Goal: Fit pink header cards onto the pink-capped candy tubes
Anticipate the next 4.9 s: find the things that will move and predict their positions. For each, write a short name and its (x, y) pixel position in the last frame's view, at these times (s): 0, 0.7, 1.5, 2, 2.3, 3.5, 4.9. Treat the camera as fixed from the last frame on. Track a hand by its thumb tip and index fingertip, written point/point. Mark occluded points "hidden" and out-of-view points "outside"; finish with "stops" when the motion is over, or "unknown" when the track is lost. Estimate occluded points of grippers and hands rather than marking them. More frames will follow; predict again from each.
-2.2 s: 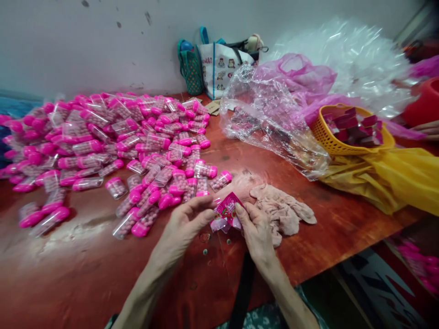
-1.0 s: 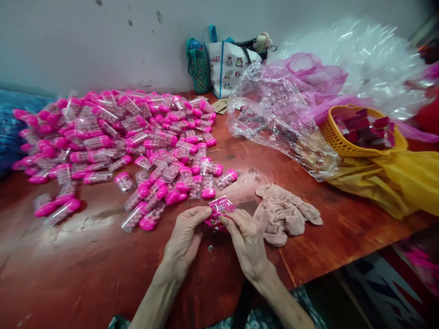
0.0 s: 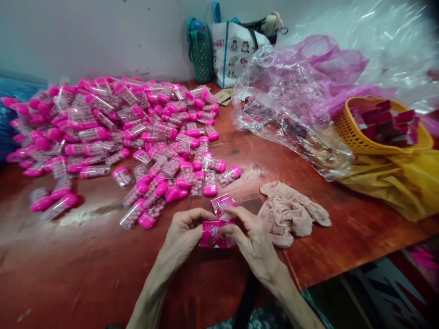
pink printed header card: (215, 235) (211, 225) (214, 236) (213, 231) (204, 228) (157, 235) (185, 231)
pink-capped candy tube: (210, 183) (210, 183) (210, 183) (210, 183) (210, 183) hidden (211, 239)
left hand: (217, 226)/(218, 221) (213, 222)/(215, 219) (219, 228)/(219, 210) (216, 227)/(220, 219) (208, 223)/(209, 219) (155, 225)/(153, 216) (195, 218)/(199, 215)
right hand: (221, 224)/(221, 220) (225, 224)/(224, 215) (224, 223)/(227, 234) (228, 218)/(224, 232) (221, 223)/(221, 240) unknown

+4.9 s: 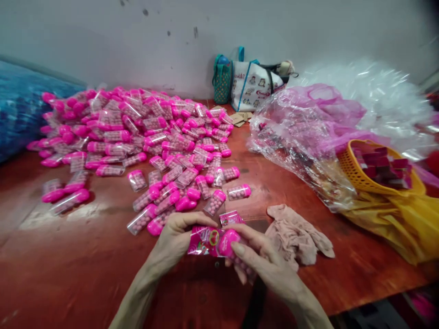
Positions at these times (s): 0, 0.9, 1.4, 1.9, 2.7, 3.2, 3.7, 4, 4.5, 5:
pink printed header card: (204, 241) (222, 210) (222, 207) (219, 207) (215, 205) (215, 200) (210, 199) (213, 204) (214, 195) (238, 206)
pink-capped candy tube: (235, 252) (244, 228) (238, 230) (236, 221) (234, 227) (231, 222) (227, 223) (229, 224) (229, 222) (233, 230)
left hand: (214, 230)/(219, 227) (228, 223)/(227, 216) (232, 222)/(228, 213) unknown
right hand: (233, 244)/(224, 231) (242, 228)/(236, 220) (235, 240)/(234, 217) (231, 233)/(235, 203) (230, 232)/(229, 209) (227, 231)/(228, 210) (225, 238)/(217, 235) (225, 239)/(222, 222) (240, 221)/(239, 219) (236, 218)/(226, 219)

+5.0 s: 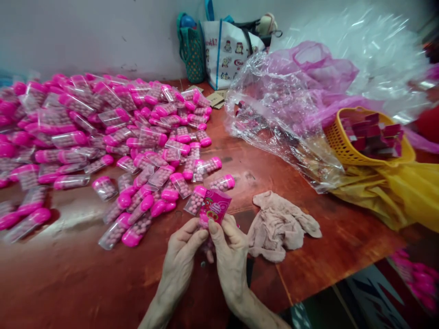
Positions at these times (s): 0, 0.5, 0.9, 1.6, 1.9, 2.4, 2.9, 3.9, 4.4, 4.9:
pink printed header card: (215, 207) (223, 210) (231, 207) (232, 213) (228, 209) (223, 211) (219, 210) (214, 214) (205, 226) (184, 221)
pink-capped candy tube: (208, 238) (212, 241) (214, 235) (209, 238) (209, 236) (207, 237) (205, 232) (204, 242) (205, 255) (193, 239)
left hand: (211, 230)/(215, 228) (216, 234)/(216, 234) (222, 241)/(226, 233) (218, 242)/(221, 230) (219, 239)/(222, 227) (217, 239)/(211, 224) (212, 234)/(202, 215) (207, 231)/(196, 214) (199, 232)/(201, 224) (186, 221)/(193, 221)
right hand: (212, 222)/(203, 224) (211, 221)/(208, 228) (219, 216)/(216, 222) (209, 219)/(204, 230) (208, 220)/(205, 229) (202, 228)/(201, 225) (207, 224)/(204, 228) (204, 227)/(201, 227) (201, 242)/(200, 248) (192, 252)/(188, 254)

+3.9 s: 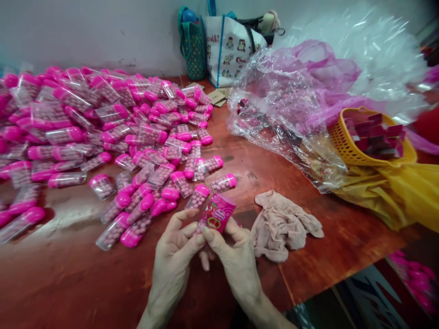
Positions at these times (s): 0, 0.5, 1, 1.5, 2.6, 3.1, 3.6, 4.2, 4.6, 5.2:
pink printed header card: (217, 214) (208, 226) (186, 221) (194, 221) (161, 269) hidden hidden hidden hidden hidden
pink-capped candy tube: (207, 242) (208, 256) (195, 239) (202, 237) (174, 292) hidden hidden hidden hidden hidden
left hand: (210, 231)/(199, 214) (202, 232)/(203, 224) (188, 221)/(195, 220) (197, 222)/(201, 222) (172, 288)/(161, 275) unknown
right hand: (207, 227)/(203, 227) (204, 242)/(203, 249) (194, 252)/(190, 254) (198, 242)/(190, 238) (190, 327)/(166, 325) (283, 221)/(283, 207) (287, 210)/(282, 214) (233, 219)/(231, 226) (235, 218)/(231, 218) (240, 219)/(229, 215)

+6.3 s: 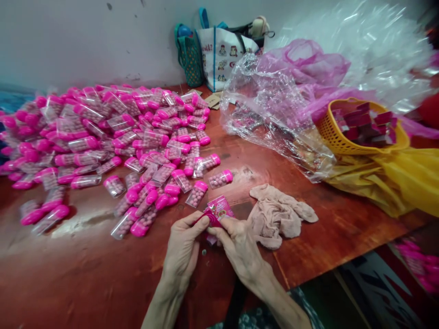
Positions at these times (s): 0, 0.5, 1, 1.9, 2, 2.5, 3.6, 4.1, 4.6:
pink printed header card: (213, 224) (207, 222) (198, 226) (198, 234) (198, 236) (164, 235) (136, 233) (140, 233) (137, 229)
pink-capped candy tube: (197, 195) (197, 195) (197, 195) (197, 195) (197, 195) (197, 195) (182, 225) (165, 243) (168, 241)
left hand: (212, 219)/(211, 218) (204, 216)/(202, 216) (198, 214)/(195, 219) (191, 218)/(193, 224) (189, 219)/(190, 229) (150, 216)/(147, 220) (118, 222)/(117, 222) (124, 222)/(124, 225) (138, 217)/(128, 215)
right hand: (213, 228)/(214, 243) (208, 231)/(210, 242) (204, 226)/(206, 236) (203, 227)/(213, 246) (202, 228)/(212, 251) (191, 227)/(193, 237) (179, 230)/(177, 220) (162, 254)/(158, 235) (168, 248)/(167, 227)

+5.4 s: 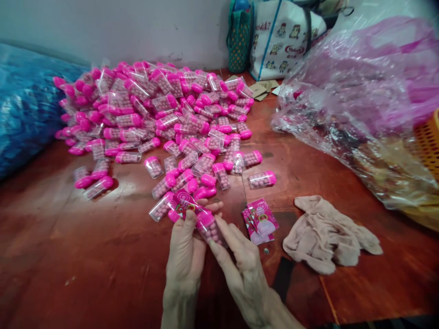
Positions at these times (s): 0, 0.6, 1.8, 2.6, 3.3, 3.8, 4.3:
pink printed header card: (186, 203) (199, 198) (216, 196) (215, 191) (214, 201) (200, 204) (212, 202)
pink-capped candy tube: (209, 228) (216, 222) (223, 226) (223, 219) (225, 220) (215, 229) (223, 223)
left hand: (192, 207)/(203, 204) (208, 209)/(216, 206) (222, 214)/(230, 207) (203, 210)/(219, 209) (217, 211)/(224, 214) (207, 209)/(216, 205) (220, 210)/(227, 215)
right hand: (217, 244)/(212, 217) (222, 241)/(221, 214) (228, 239)/(226, 214) (232, 226)/(227, 210) (229, 226)/(228, 209) (213, 236)/(207, 232) (221, 226)/(215, 218)

